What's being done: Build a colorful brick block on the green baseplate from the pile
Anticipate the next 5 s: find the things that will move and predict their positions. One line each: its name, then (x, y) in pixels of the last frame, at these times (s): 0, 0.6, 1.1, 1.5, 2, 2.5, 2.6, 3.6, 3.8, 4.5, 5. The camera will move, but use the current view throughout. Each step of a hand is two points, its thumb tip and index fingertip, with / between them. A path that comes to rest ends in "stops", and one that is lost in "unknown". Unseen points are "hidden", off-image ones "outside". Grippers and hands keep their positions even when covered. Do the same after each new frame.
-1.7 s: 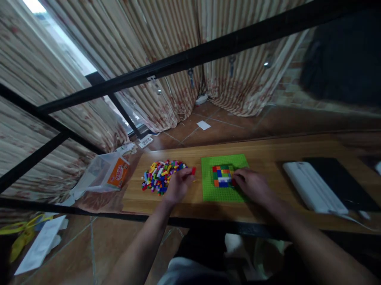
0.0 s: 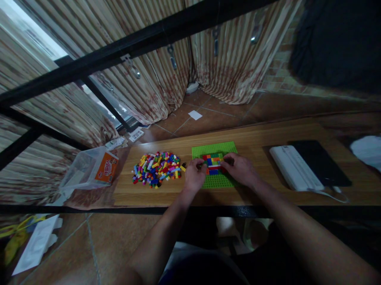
long red flat brick: (213, 168) (214, 168) (194, 174) (180, 178) (178, 179) hidden hidden (180, 180) stops
yellow brick: (183, 169) (183, 169) (183, 169) (183, 169) (183, 169) (183, 169) (183, 167) (208, 170) (214, 170) (221, 170) (221, 170)
left hand: (204, 165)/(204, 162) (210, 170)/(211, 164) (214, 171)/(215, 170) (178, 182)/(180, 182) (180, 181)/(178, 177) (185, 171)/(182, 165) (185, 170)/(183, 165) (209, 175)/(210, 167) (213, 175)/(217, 167) (221, 175)/(223, 168) (220, 175)/(220, 165)

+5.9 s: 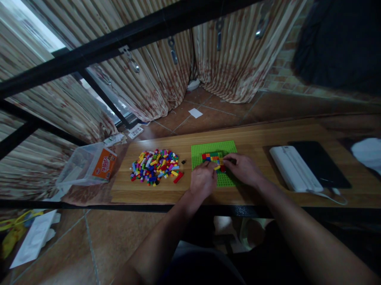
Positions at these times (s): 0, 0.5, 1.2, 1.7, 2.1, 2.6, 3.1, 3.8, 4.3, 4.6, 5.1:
purple brick: hidden hidden hidden hidden hidden hidden (162, 167) (209, 168) (211, 168) (215, 170) (216, 171)
left hand: (214, 171)/(218, 167) (213, 168)/(214, 171) (215, 173)/(214, 170) (208, 177)/(210, 164) (175, 184)/(176, 177) (177, 182)/(180, 178) (170, 168)/(172, 168) (210, 171)/(213, 173) (211, 171)/(213, 170) (218, 181)/(218, 172) (220, 183)/(218, 169)
right hand: (224, 161)/(222, 163) (222, 162)/(221, 162) (221, 164)/(221, 161) (221, 162)/(221, 162) (223, 162)/(222, 163) (222, 164)/(223, 164) (222, 164)/(223, 164) (215, 171)/(212, 168) (217, 169)/(215, 170) (219, 167)/(218, 168) (221, 167)/(222, 167)

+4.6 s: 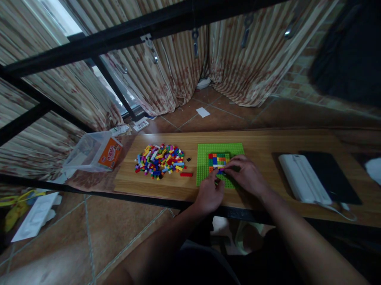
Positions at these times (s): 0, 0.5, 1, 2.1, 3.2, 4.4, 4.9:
left hand: (224, 182)/(224, 173) (225, 184)/(224, 170) (227, 186)/(224, 171) (186, 179)/(188, 176) (214, 174)/(216, 171) (221, 183)/(222, 175) (223, 185)/(224, 173)

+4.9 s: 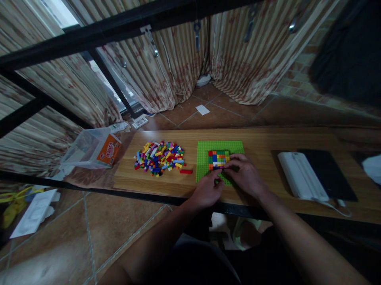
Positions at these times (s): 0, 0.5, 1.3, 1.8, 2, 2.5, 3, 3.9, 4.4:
left hand: (223, 182)/(223, 170) (224, 183)/(224, 170) (225, 185)/(225, 170) (194, 188)/(199, 183) (176, 188)/(180, 184) (123, 173)/(124, 167) (127, 161)/(131, 156) stops
right hand: (226, 168)/(224, 168) (227, 167)/(226, 167) (226, 167)/(224, 166) (233, 160)/(232, 161) (234, 159)/(233, 160) (202, 184)/(201, 183) (181, 171)/(181, 169) (180, 166)/(176, 165) (179, 164)/(177, 160)

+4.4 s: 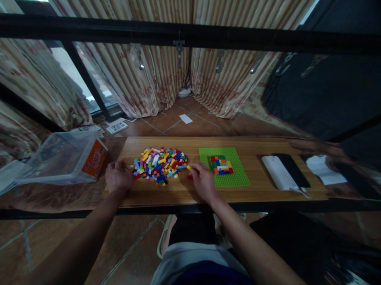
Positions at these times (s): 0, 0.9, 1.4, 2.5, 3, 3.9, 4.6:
yellow brick: (189, 168) (222, 171) (222, 172) (223, 170) (221, 170) (222, 174) (222, 174)
right hand: (191, 169)/(187, 166) (227, 173)/(224, 172) (226, 172)/(223, 172) (223, 166)/(230, 162) (220, 168)/(228, 162) (226, 168)/(229, 163) (215, 173)/(212, 167)

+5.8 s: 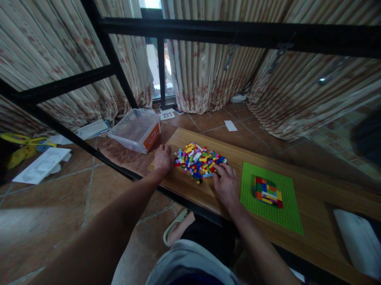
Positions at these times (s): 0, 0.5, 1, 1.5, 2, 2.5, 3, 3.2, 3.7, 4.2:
thin lavender brick: hidden hidden (203, 160) (211, 175) (275, 196) (268, 192) stops
right hand: (215, 174)/(212, 167) (213, 172)/(208, 168) (202, 168)/(198, 165) (218, 180)/(212, 178) (282, 202)/(277, 201) (270, 194)/(266, 195) (269, 194)/(265, 195) stops

